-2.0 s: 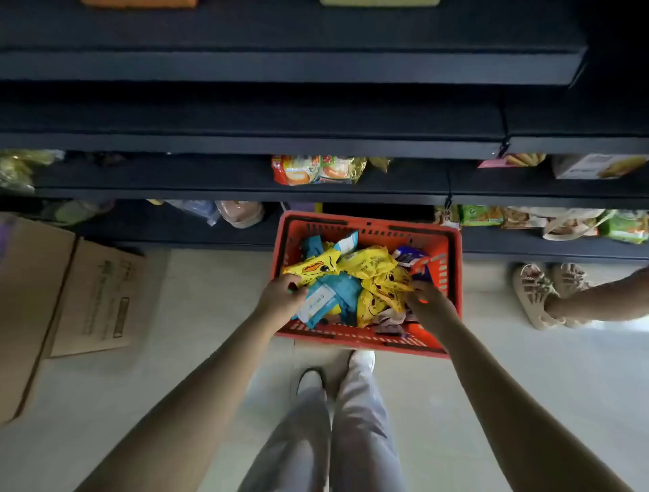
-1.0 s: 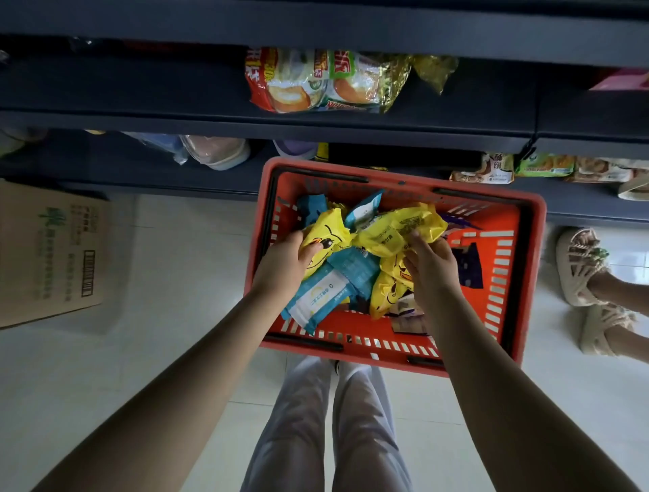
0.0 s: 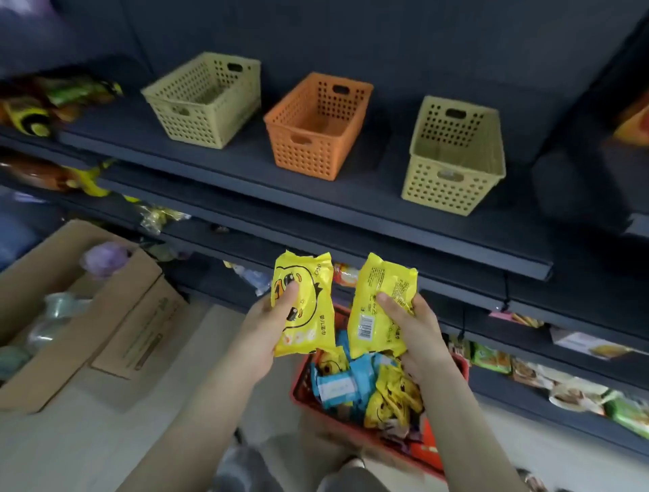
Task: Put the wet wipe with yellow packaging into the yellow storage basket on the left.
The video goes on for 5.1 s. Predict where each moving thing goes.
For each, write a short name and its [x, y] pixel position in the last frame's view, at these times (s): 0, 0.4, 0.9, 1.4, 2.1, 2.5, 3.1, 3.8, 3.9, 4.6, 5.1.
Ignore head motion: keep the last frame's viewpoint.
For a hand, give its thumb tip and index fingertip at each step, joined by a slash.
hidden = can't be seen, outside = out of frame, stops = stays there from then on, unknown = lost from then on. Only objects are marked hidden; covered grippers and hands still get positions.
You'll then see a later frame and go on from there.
yellow duck wet wipe pack: [302, 303] [138, 241] [64, 163] [97, 71] [152, 29] [163, 24] [176, 25] [157, 41] [156, 44] [161, 54] [159, 50]
yellow duck wet wipe pack: [382, 306] [232, 229] [136, 151] [165, 57] [182, 12] [180, 26] [187, 19] [184, 34] [181, 33] [205, 69] [204, 71]
left hand: [302, 279]/[302, 294] [132, 219]/[139, 229] [53, 139]/[69, 153] [87, 47]/[100, 62] [143, 1]/[157, 22] [169, 5]/[177, 15] outside/[183, 20] [149, 12]/[161, 34] [147, 15]/[160, 38] [156, 30]/[168, 52] [154, 27]/[167, 47]
right hand: [378, 295]/[383, 287] [236, 217]/[244, 220] [142, 125]/[151, 133] [168, 38]/[175, 47] outside/[210, 14] [207, 11]/[214, 28] [217, 13]/[207, 32] [201, 48]/[213, 58] [199, 56]/[209, 59] [220, 81]/[228, 77] [229, 89]/[226, 88]

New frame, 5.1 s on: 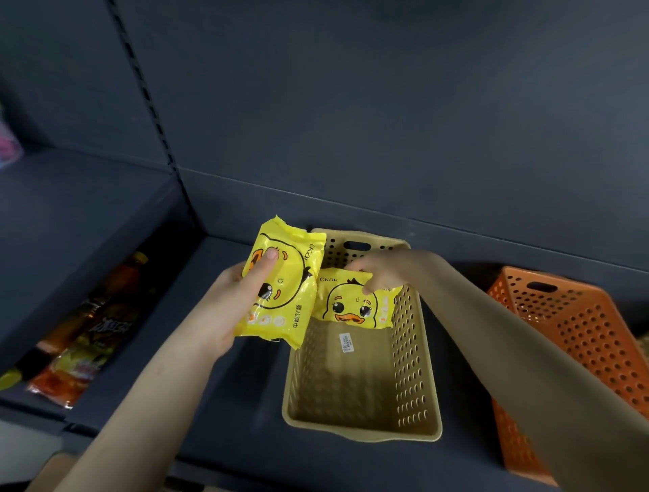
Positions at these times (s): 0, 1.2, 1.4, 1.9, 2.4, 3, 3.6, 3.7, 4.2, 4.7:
yellow duck wet wipe pack: [282, 282] [273, 290] [275, 285] [341, 300] [373, 293] [351, 344] [350, 347] [350, 346] [349, 349] [349, 353]
yellow duck wet wipe pack: [355, 299] [340, 298] [350, 301] [347, 299] stops
left hand: [277, 248]/[288, 266] [256, 248]/[278, 270] [246, 239]/[274, 263] [302, 244]/[318, 253] [295, 251]/[311, 256] [313, 262]/[315, 251] [315, 265]/[318, 255] [316, 264]/[317, 254] [313, 265]/[314, 255] [369, 279]/[361, 241]
right hand: [365, 292]/[346, 275] [331, 302]/[338, 273] [338, 273]/[335, 267] [354, 286]/[345, 281] [384, 275]/[375, 273] [337, 327]/[330, 312] [347, 324]/[337, 307] [348, 320]/[340, 303] [354, 324]/[345, 309] [474, 347]/[474, 316]

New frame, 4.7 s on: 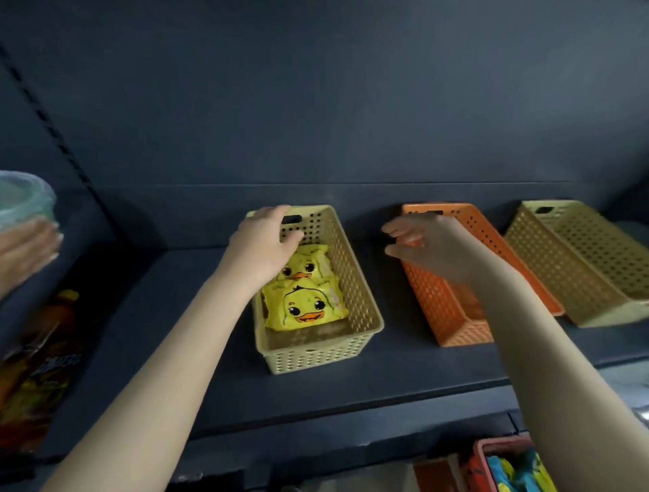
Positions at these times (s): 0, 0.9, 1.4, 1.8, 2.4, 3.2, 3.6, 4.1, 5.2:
yellow duck wet wipe pack: hidden outside outside outside outside outside outside outside [319, 321]
yellow duck wet wipe pack: hidden [571, 486] [571, 486] [574, 482] [566, 483] outside outside [478, 452] [246, 250]
left hand: [301, 228]/[288, 203] outside outside/[529, 491] [571, 489]/[545, 472] [564, 481]/[534, 471] outside outside/[621, 482] [421, 459]/[423, 437] [198, 233]/[211, 231]
right hand: [388, 252]/[383, 233] outside outside outside outside outside outside [543, 405]/[490, 421] [321, 301]/[308, 281]

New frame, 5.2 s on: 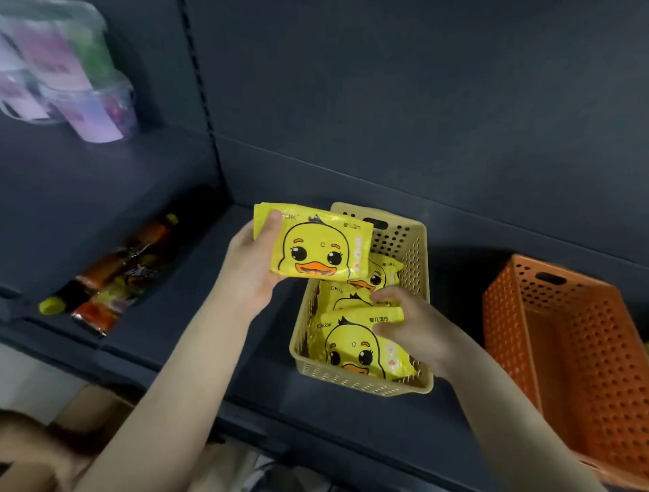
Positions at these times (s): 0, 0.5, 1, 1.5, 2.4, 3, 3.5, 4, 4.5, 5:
yellow duck wet wipe pack: [347, 299] [347, 299] [347, 299] [356, 301] [359, 308] [357, 315] [358, 313] stops
yellow duck wet wipe pack: [315, 243] [333, 242] [335, 242] [329, 240] [336, 223] [335, 226] [335, 227] [335, 227] [343, 240] [380, 244]
left hand: [278, 211]/[290, 213] [305, 214]/[316, 218] [310, 215]/[319, 216] [295, 218]/[307, 220] [309, 199]/[321, 200] [310, 202]/[321, 203] [311, 203]/[323, 203] [311, 201]/[322, 202] [313, 209]/[329, 213] [339, 221]/[334, 210]
right hand: [371, 325]/[366, 297] [355, 330]/[354, 313] [357, 338]/[349, 316] [357, 304]/[353, 284] [344, 323]/[340, 286] [356, 332]/[354, 291] [372, 324]/[370, 304] [365, 333]/[365, 305] [398, 250]/[389, 253] [398, 236]/[424, 232]

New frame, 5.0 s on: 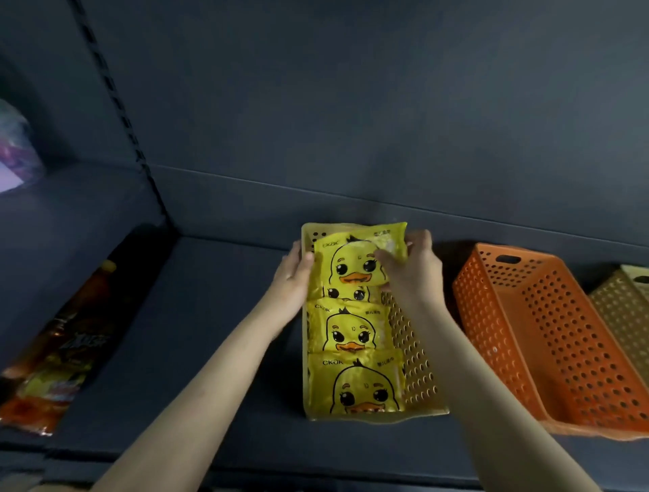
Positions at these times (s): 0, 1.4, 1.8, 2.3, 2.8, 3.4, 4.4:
yellow duck wet wipe pack: [358, 259] [347, 276] [353, 283] stops
left hand: [315, 245]/[304, 231] [316, 251]/[314, 237] [387, 273]/[382, 240] outside outside outside outside
right hand: [375, 249]/[399, 239] [335, 280]/[346, 250] [488, 326]/[491, 287] outside outside outside outside

